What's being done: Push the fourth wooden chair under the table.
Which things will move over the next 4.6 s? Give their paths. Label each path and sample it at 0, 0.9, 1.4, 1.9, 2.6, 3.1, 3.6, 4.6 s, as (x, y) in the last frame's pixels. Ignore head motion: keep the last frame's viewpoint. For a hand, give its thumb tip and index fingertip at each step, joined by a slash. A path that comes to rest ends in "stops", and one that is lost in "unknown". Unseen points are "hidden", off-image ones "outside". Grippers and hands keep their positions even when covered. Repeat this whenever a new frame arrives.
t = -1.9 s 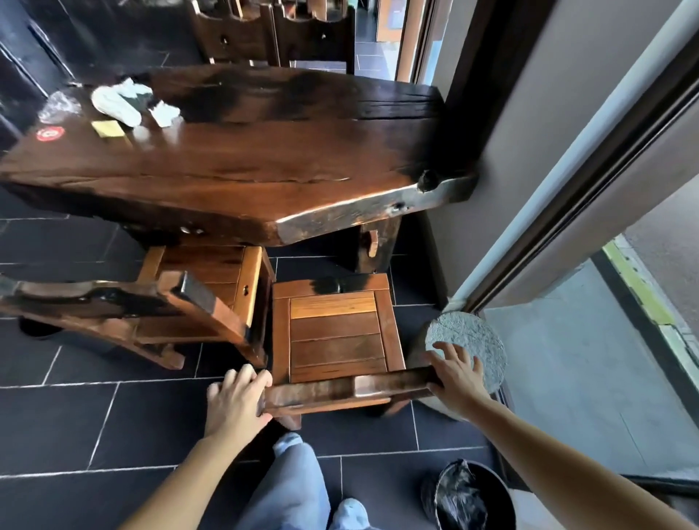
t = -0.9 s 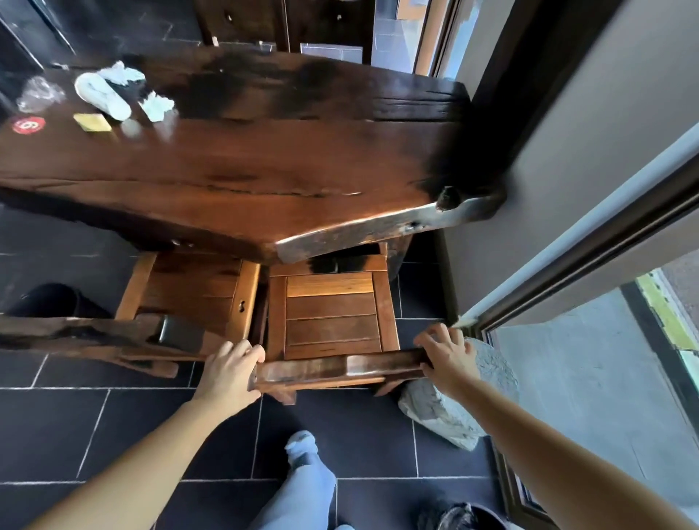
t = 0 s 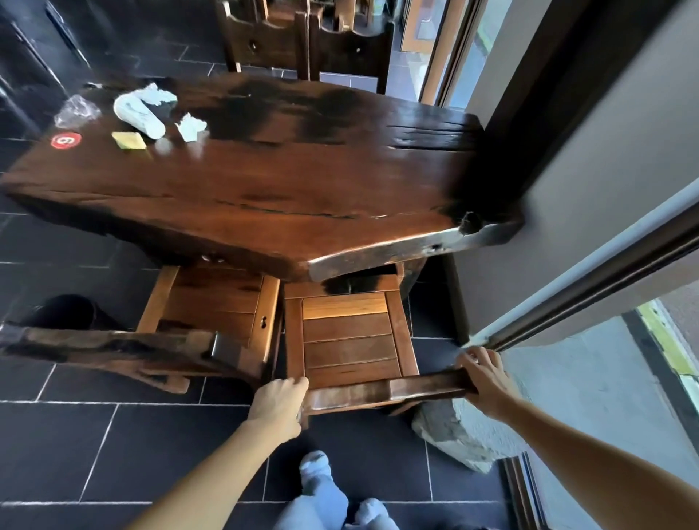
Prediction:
wooden chair with slatted seat: (352, 352) (352, 340) (334, 325) (333, 326) (340, 324) (344, 335) (345, 336) (286, 302)
left hand: (293, 417)/(300, 389) (269, 414)/(289, 365) (252, 343)/(272, 311) (255, 343)/(269, 312) (249, 349)/(261, 322) (258, 364)/(272, 337) (336, 375)/(324, 333) (97, 384)/(109, 398)
right hand: (469, 393)/(457, 364) (454, 383)/(441, 351) (411, 350)/(409, 342) (409, 356)/(407, 337) (432, 355)/(403, 330) (444, 373)/(413, 347) (413, 378)/(400, 355) (227, 318)/(240, 317)

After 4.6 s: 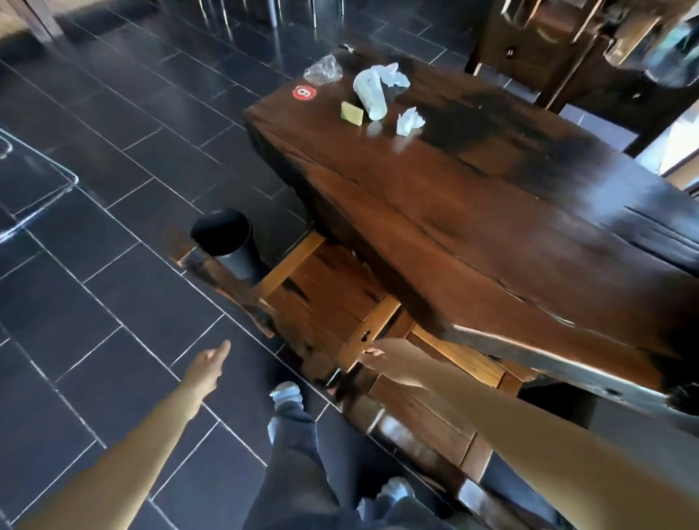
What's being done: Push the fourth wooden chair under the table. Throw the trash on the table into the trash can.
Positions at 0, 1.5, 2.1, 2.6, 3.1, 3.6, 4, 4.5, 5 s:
left hand: (230, 342)/(231, 354) (284, 337)/(277, 346) (238, 288)/(222, 294) (205, 323)/(208, 310) (37, 174)/(27, 140) (26, 23)/outside outside outside (282, 3)/outside
right hand: (357, 357)/(365, 353) (324, 387)/(316, 370) (284, 346)/(296, 323) (282, 353)/(296, 322) (148, 229)/(154, 200) (68, 59)/(73, 31) (120, 4)/outside outside (295, 32)/(314, 37)

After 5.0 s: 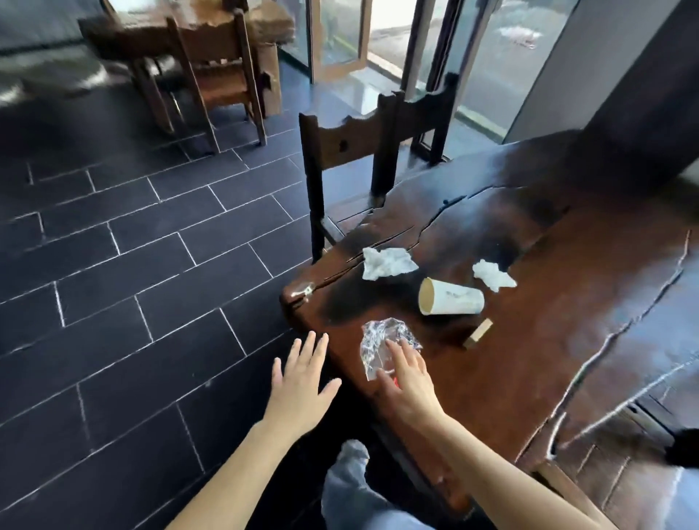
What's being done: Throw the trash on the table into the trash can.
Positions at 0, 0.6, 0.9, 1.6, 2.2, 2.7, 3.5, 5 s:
clear crumpled plastic wrapper: (384, 343) (375, 344) (373, 369) (375, 374) outside outside outside hidden
large crumpled white tissue: (388, 262) (388, 262) (395, 260) (374, 322) (454, 516) outside outside hidden
left hand: (337, 373)/(321, 330) (381, 290)/(379, 270) (375, 269)/(393, 257) (373, 321)/(383, 322) outside outside outside (586, 497)/(607, 459)
right hand: (380, 369)/(390, 340) (390, 334)/(395, 311) (395, 355)/(398, 335) (397, 379)/(402, 365) outside outside outside (613, 515)/(648, 506)

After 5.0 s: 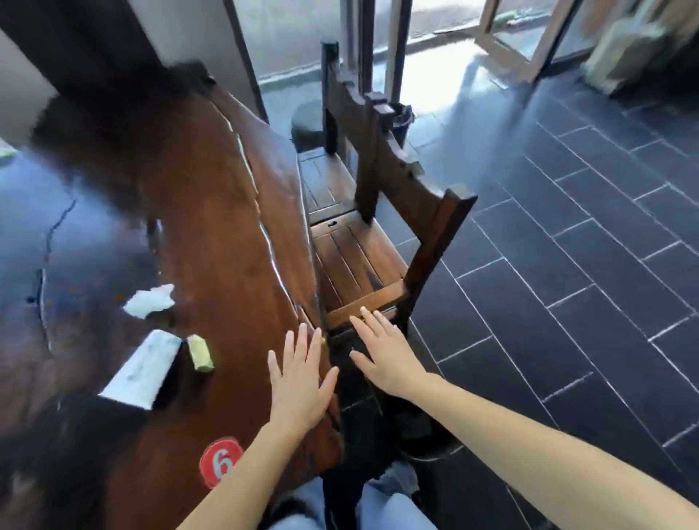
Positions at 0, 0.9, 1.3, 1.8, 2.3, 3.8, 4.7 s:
small crumpled white tissue: (150, 301) (150, 301) (167, 321) (205, 285) (382, 364) hidden hidden
small yellowish cardboard piece: (200, 353) (200, 353) (200, 353) (246, 332) (397, 382) hidden hidden
white paper cup: (143, 369) (143, 369) (143, 369) (143, 369) (143, 369) (299, 359) (425, 411)
left hand: (334, 362)/(316, 325) (116, 319)/(98, 300) (141, 322)/(147, 318) (200, 295)/(193, 297) (382, 374)/(387, 377) (293, 312)/(290, 295) (421, 396)/(417, 398)
right hand: (350, 346)/(353, 311) (156, 335)/(173, 303) (204, 357)/(208, 344) (253, 325)/(253, 321) (399, 379)/(393, 370) (333, 349)/(329, 360) (453, 426)/(457, 416)

